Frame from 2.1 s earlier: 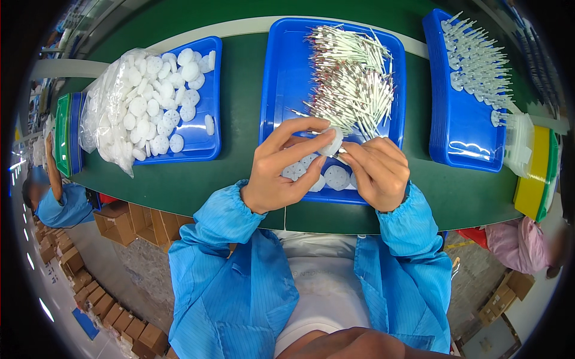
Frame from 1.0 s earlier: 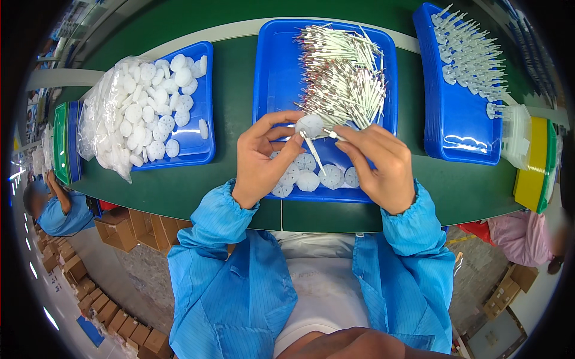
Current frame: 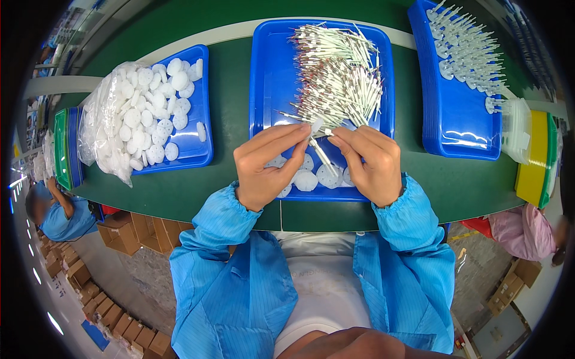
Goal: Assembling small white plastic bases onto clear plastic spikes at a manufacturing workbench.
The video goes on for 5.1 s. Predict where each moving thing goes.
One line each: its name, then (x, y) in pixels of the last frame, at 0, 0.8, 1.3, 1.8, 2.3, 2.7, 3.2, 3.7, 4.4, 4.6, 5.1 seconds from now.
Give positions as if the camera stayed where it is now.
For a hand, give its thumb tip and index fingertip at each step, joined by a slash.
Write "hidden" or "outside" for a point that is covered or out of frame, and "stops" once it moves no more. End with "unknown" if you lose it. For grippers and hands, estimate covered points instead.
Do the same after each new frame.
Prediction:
white perforated plastic disc: (315, 127) (318, 139) (317, 139) (300, 134) (303, 126) (303, 122) (309, 124) (318, 133) (319, 139) (317, 139) (314, 140)
thin white spike: (329, 132) (332, 146) (331, 147) (322, 157) hidden hidden hidden hidden hidden hidden hidden
thin white spike: hidden hidden hidden hidden (329, 126) (324, 128) (325, 132) (330, 136) (334, 147) (331, 145) (327, 148)
left hand: (302, 144)/(306, 128) (308, 156)/(311, 138) (310, 159)/(316, 132) (298, 146)/(291, 130) (294, 140)/(293, 114) (295, 139)/(294, 116) (295, 140)/(298, 126) (304, 152)/(311, 137) (308, 160)/(311, 137) (310, 159)/(315, 135) (313, 159)/(315, 132)
right hand: (335, 144)/(336, 133) (332, 154)/(333, 140) (332, 155)/(332, 141) (345, 104)/(345, 95) (339, 137)/(335, 120) (337, 142)/(331, 125) (334, 143)/(333, 132) (340, 147)/(340, 134) (334, 155)/(334, 140) (334, 155)/(335, 142) (330, 157)/(330, 142)

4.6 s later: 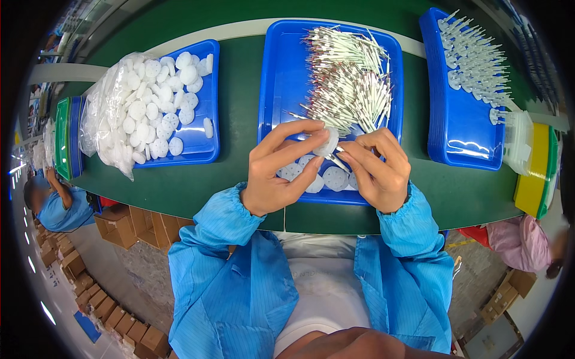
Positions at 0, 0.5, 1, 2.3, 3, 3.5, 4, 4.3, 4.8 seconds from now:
white perforated plastic disc: (326, 142) (322, 143) (305, 135) (319, 128) (327, 133) (332, 141) (332, 145) (331, 148) (465, 110)
thin white spike: (340, 149) (335, 151) (325, 157) hidden hidden hidden hidden hidden hidden
thin white spike: hidden hidden hidden (339, 136) (338, 138) (340, 144) (346, 152) (347, 154) hidden
left hand: (317, 161)/(325, 138) (321, 161)/(324, 135) (302, 145)/(296, 130) (307, 143)/(309, 124) (310, 148)/(316, 131) (316, 159)/(322, 143) (321, 165)/(327, 139) (323, 166)/(329, 142) (326, 184)/(339, 163)
right hand: (342, 158)/(343, 145) (338, 160)/(339, 146) (362, 133)/(369, 127) (349, 146)/(350, 136) (346, 147)/(347, 136) (355, 153)/(349, 142) (345, 161)/(348, 146) (344, 162)/(347, 148) (476, 125)/(473, 114)

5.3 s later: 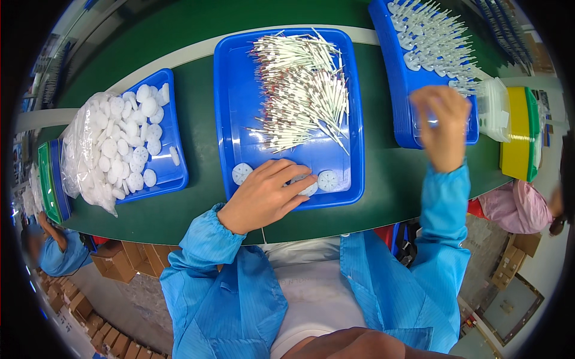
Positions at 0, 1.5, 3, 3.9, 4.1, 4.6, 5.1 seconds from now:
white perforated plastic disc: hidden (278, 140) (286, 150) (283, 150) (280, 149) (270, 146) (280, 140)
thin white spike: hidden (293, 146) (300, 154) (297, 157) (295, 164) (285, 167) (289, 167)
left hand: (305, 201)/(314, 181) (271, 153)/(267, 131) (281, 166)/(279, 150) (285, 166)/(280, 140) (275, 162)/(273, 141) (266, 158)/(259, 132) (271, 156)/(267, 131)
right hand: (417, 107)/(415, 102) (303, 156)/(301, 142) (306, 162)/(304, 148) (302, 167)/(301, 151) (303, 170)/(302, 153) (336, 125)/(341, 120) (307, 154)/(304, 142)

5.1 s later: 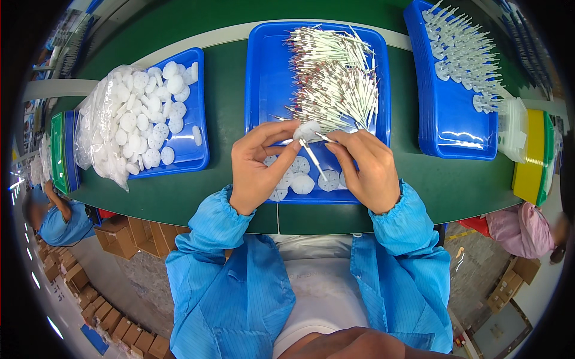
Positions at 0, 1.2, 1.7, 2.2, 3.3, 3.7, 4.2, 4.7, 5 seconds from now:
white perforated plastic disc: (307, 132) (319, 141) (315, 142) (306, 139) (309, 133) (309, 130) (318, 137) (317, 145) (319, 145)
thin white spike: (314, 160) (328, 167) (328, 163) (314, 169) hidden hidden hidden hidden hidden
thin white spike: (326, 138) (332, 147) (330, 149) (324, 164) hidden hidden hidden hidden hidden
thin white spike: hidden hidden hidden hidden (328, 139) (327, 139) (330, 142) (332, 153) (333, 153)
left hand: (297, 146)/(296, 122) (306, 160)/(310, 142) (307, 161)/(314, 137) (302, 154)/(295, 137) (298, 150)/(298, 126) (295, 145)/(298, 127) (301, 155)/(309, 140) (306, 162)/(309, 139) (306, 166)/(310, 144)
right hand: (333, 149)/(332, 137) (336, 158)/(338, 143) (333, 159)/(335, 145) (352, 148)/(358, 138) (336, 150)/(335, 137) (333, 151)/(334, 141) (337, 152)/(340, 141) (333, 161)/(336, 147) (334, 162)/(336, 148)

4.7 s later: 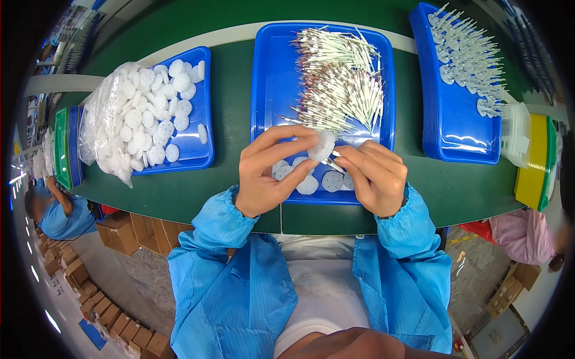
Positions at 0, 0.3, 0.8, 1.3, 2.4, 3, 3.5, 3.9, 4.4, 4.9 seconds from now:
white perforated plastic disc: (322, 145) (323, 146) (310, 139) (286, 128) (311, 127) (319, 135) (323, 144) (322, 144) (298, 127) (279, 122)
thin white spike: (337, 153) (337, 153) (325, 156) (308, 151) hidden hidden hidden hidden hidden hidden
thin white spike: hidden hidden hidden hidden (328, 136) (332, 138) (337, 150) (337, 152) (317, 153) hidden
left hand: (310, 162)/(314, 140) (311, 167)/(315, 145) (306, 155)/(304, 134) (284, 139)/(277, 128) (298, 142)/(300, 126) (302, 151)/(308, 136) (310, 160)/(316, 144) (314, 162)/(322, 137) (292, 141)/(287, 126) (274, 131)/(263, 115)
right hand: (337, 162)/(340, 148) (338, 163)/(341, 149) (334, 158)/(337, 144) (325, 151)/(324, 142) (333, 149)/(335, 136) (340, 148)/(340, 136) (338, 158)/(340, 144) (337, 159)/(338, 145) (326, 152)/(327, 143) (315, 146)/(315, 139)

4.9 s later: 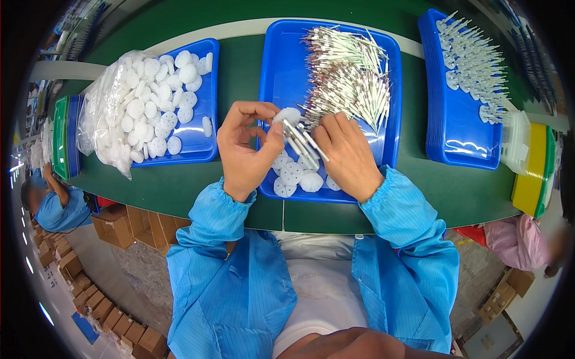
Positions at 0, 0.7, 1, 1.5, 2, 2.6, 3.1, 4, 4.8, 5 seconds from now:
white perforated plastic disc: (287, 118) (319, 126) (319, 124) (322, 123) (326, 129) (331, 138) (327, 141) (479, 111) stops
white perforated plastic disc: (308, 163) (308, 163) (308, 163) (308, 163) (308, 163) (308, 163) (308, 163) (308, 163) (305, 166) (296, 138)
thin white spike: hidden (336, 132) (336, 134) (338, 132) (337, 133) (344, 146) (344, 148) hidden hidden hidden
left hand: (282, 126)/(272, 110) (304, 141)/(306, 116) (305, 139)/(309, 120) (305, 141)/(310, 126) (308, 146)/(313, 131) (315, 153)/(323, 137) (320, 160)/(321, 137) (309, 170)/(314, 155) (301, 172)/(301, 160) (292, 148)/(297, 131)
right hand: (321, 144)/(321, 137) (356, 147)/(346, 124) (347, 146)/(346, 131) (346, 142)/(348, 132) (350, 147)/(348, 133) (349, 156)/(349, 140) (345, 157)/(347, 140) (486, 116)/(479, 104) (324, 144)/(320, 134) (322, 139)/(320, 130)

